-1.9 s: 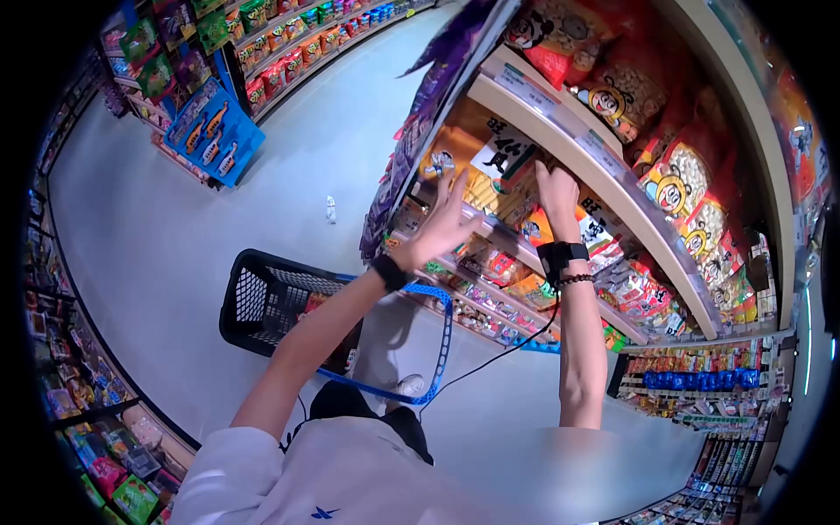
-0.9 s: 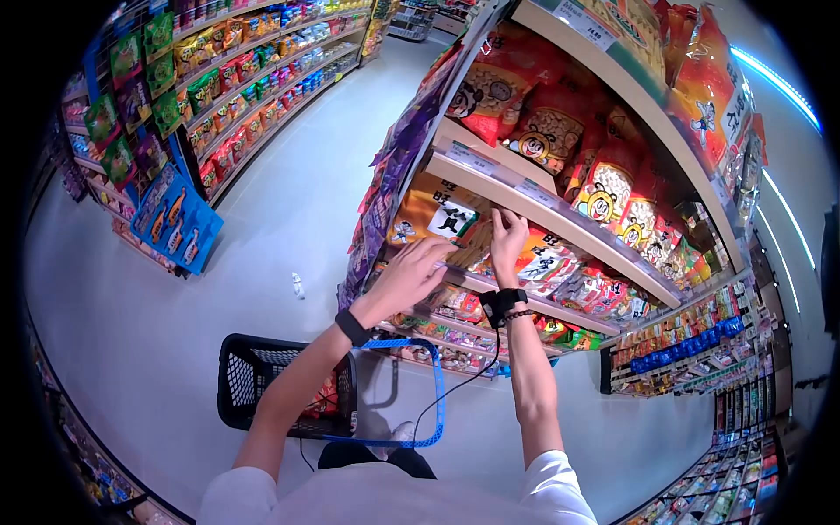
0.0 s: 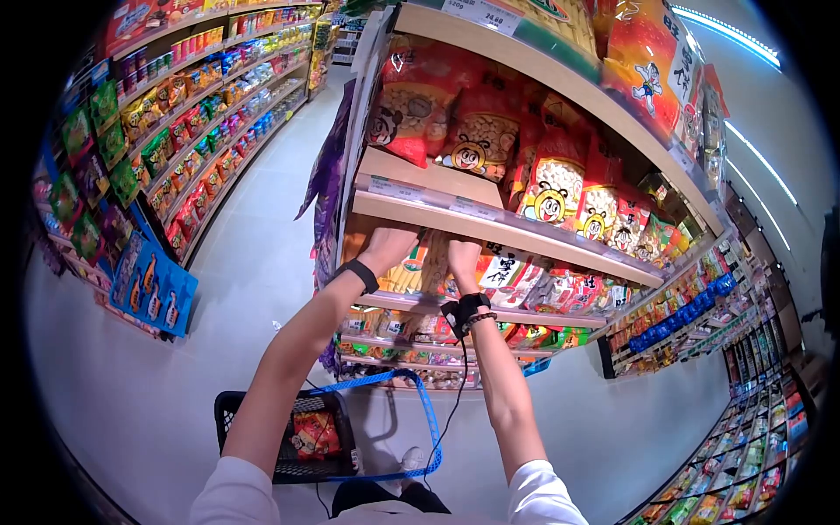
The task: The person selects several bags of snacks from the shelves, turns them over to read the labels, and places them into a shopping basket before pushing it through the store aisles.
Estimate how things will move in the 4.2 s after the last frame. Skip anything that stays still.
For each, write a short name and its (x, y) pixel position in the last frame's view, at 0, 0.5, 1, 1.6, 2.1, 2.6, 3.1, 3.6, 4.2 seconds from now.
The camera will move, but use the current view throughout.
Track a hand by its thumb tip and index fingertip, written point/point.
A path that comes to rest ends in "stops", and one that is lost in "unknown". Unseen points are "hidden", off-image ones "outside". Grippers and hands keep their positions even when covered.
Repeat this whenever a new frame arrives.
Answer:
large orange rice cracker bag: (415, 262) (418, 263) (419, 265) (466, 268) (456, 269) (442, 265) (426, 278) (426, 446) (395, 506)
left hand: (414, 237)/(414, 226) (417, 243)/(416, 228) (420, 265)/(425, 239) (469, 295)/(476, 261) (418, 276)/(405, 243) (407, 242)/(387, 213) (386, 289)/(363, 254) (365, 469)/(332, 433) outside/(344, 517)
right hand: (452, 234)/(456, 234) (488, 233)/(477, 234) (456, 254)/(463, 239) (493, 286)/(496, 259) (493, 258)/(495, 242) (485, 285)/(491, 256) (487, 296)/(479, 265) (486, 449)/(496, 417) (450, 503)/(436, 489)

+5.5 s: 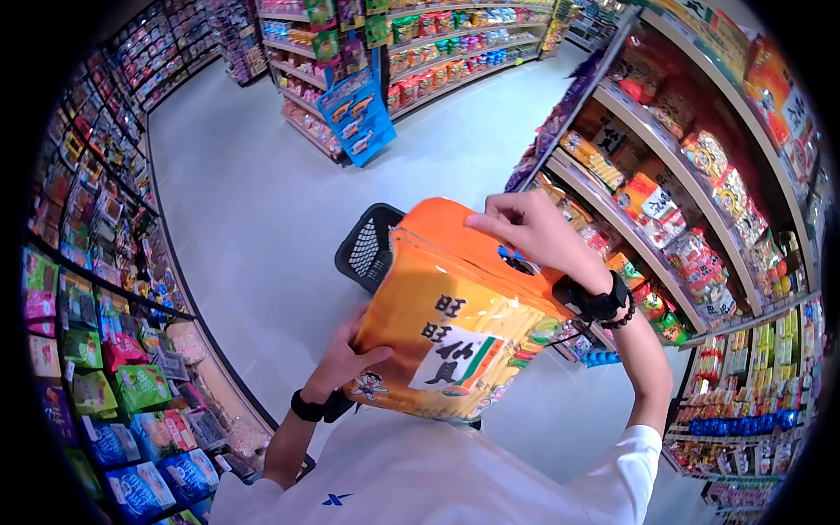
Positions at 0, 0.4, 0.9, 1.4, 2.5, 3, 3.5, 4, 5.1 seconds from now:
large orange rice cracker bag: (453, 322) (545, 257) (529, 309) (484, 294) (375, 260) (357, 225) (382, 246) (370, 274) (401, 291)
left hand: (391, 347)/(381, 302) (550, 366)/(576, 339) (483, 308)/(477, 289) (422, 276)/(423, 257) (285, 177)/(301, 174) (276, 112)/(297, 108) (310, 221)/(324, 184) (305, 262)/(318, 217) (331, 298)/(343, 279)
right hand: (479, 224)/(505, 230) (569, 303)/(540, 289) (616, 297)/(584, 286) (555, 276)/(547, 261) (528, 255)/(510, 225) (453, 242)/(454, 226) (465, 272)/(481, 243) (460, 261)/(464, 246) (447, 233)/(451, 215)

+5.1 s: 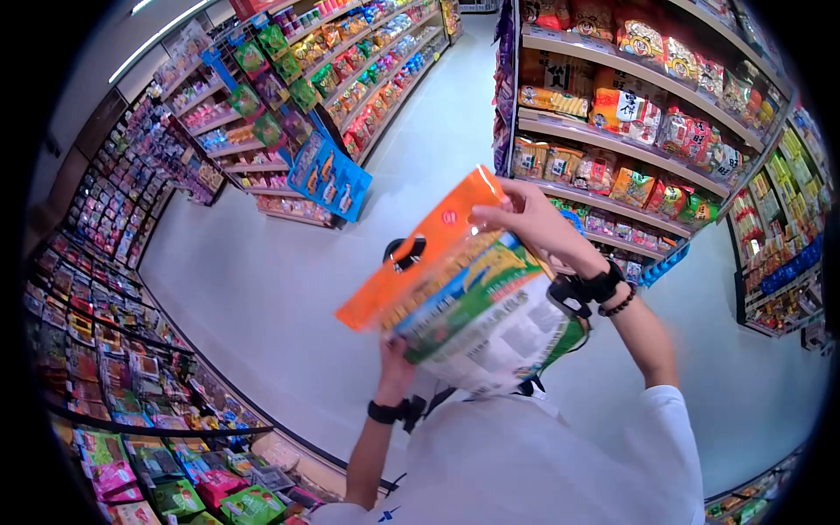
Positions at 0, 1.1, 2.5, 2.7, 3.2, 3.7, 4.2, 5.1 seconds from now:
large orange rice cracker bag: (466, 291) (485, 296) (460, 252) (462, 252) (440, 327) (456, 297) (463, 278) (463, 278)
left hand: (403, 335)/(405, 314) (427, 263)/(433, 258) (397, 207)/(426, 209) (396, 200)/(415, 210) (413, 297)/(410, 302) (424, 279)/(421, 279) (424, 300)/(424, 305) (618, 93)/(598, 93)
right hand: (483, 215)/(476, 201) (530, 259)/(517, 268) (478, 206)/(483, 206) (473, 218)/(473, 228) (456, 299)/(459, 312) (468, 297)/(483, 302) (486, 320)/(487, 321) (656, 184)/(655, 181)

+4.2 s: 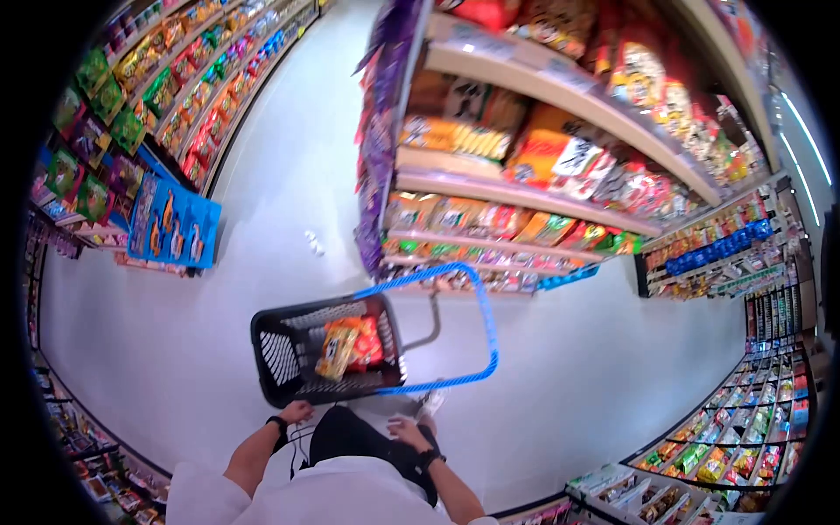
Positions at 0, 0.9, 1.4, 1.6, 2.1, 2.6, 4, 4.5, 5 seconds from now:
large red snow cracker bag: (562, 163) (564, 162) (533, 152) (503, 142) (529, 145) (556, 168) (453, 456) (376, 486) (356, 487)
left hand: (313, 408)/(314, 410) (567, 142)/(532, 133) (515, 127)/(496, 117) (482, 128)/(461, 100) (520, 110)/(498, 98) (559, 169)/(556, 135) (464, 487)/(468, 469) (350, 511)/(354, 493) (302, 516)/(310, 499)
right hand: (388, 425)/(388, 420) (597, 280)/(594, 271) (616, 150)/(614, 146) (585, 148)/(579, 141) (598, 145)/(591, 135) (632, 203)/(628, 173) (532, 493)/(540, 458) (435, 517)/(433, 496) (403, 493)/(400, 477)

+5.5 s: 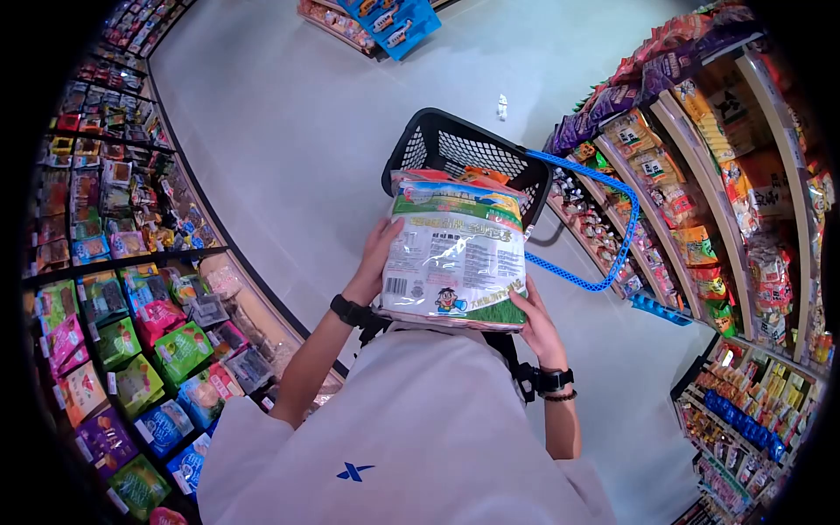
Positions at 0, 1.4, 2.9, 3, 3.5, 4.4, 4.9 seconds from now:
large red snow cracker bag: (455, 252) (469, 181) (432, 212) (436, 207) (481, 199) stops
left hand: (399, 222)/(401, 220) (396, 108)/(422, 131) (422, 162)/(418, 177) (433, 160)/(427, 172) (443, 188)/(439, 191) (412, 311)/(413, 313) (469, 312)/(466, 314)
right hand: (514, 291)/(515, 273) (516, 168)/(512, 168) (491, 200)/(482, 198) (500, 201)/(492, 198) (526, 226)/(529, 217) (511, 340)/(509, 332) (560, 358)/(559, 349)

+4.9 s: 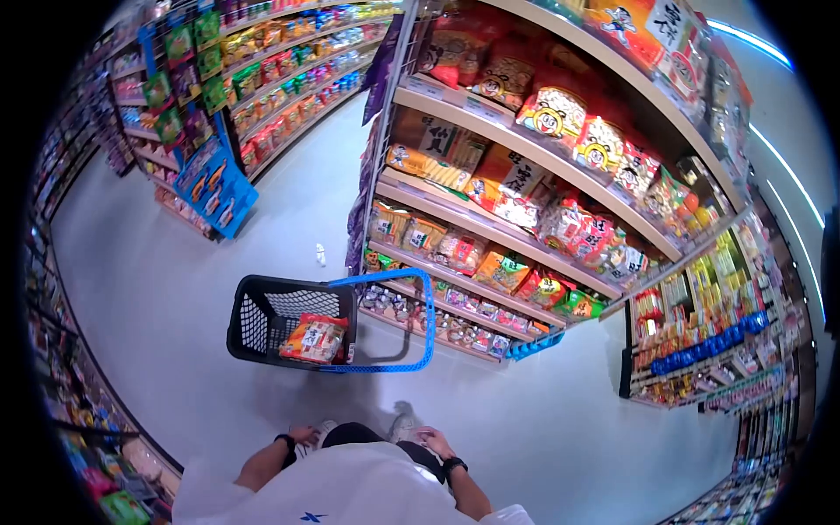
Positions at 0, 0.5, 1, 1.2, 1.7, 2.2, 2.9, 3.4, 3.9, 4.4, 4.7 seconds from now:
small orange and green cracker bag: (387, 222) (387, 222) (394, 226) (384, 222) (371, 331) (426, 390) (333, 404) (319, 361) (311, 304) (306, 310) (298, 300)
small orange and green cracker bag: hidden hidden hidden hidden (459, 295) (425, 385) stops
left hand: (317, 428)/(320, 432) (401, 246)/(404, 229) (394, 219)/(401, 207) (382, 227)/(390, 218) (359, 317)/(352, 299) (407, 393)/(400, 365) (295, 407)/(307, 400) (269, 374)/(278, 362) (257, 316)/(264, 304) (266, 318)/(267, 313) (250, 378)/(251, 383)
right hand: (421, 435)/(417, 429) (458, 436)/(454, 433) (439, 386)/(436, 382) (438, 366)/(435, 361) (394, 347)/(416, 316) (424, 409)/(430, 389) (342, 393)/(344, 378) (331, 335)/(327, 330) (322, 274)/(321, 274) (308, 296)/(315, 296) (346, 380)/(347, 378)

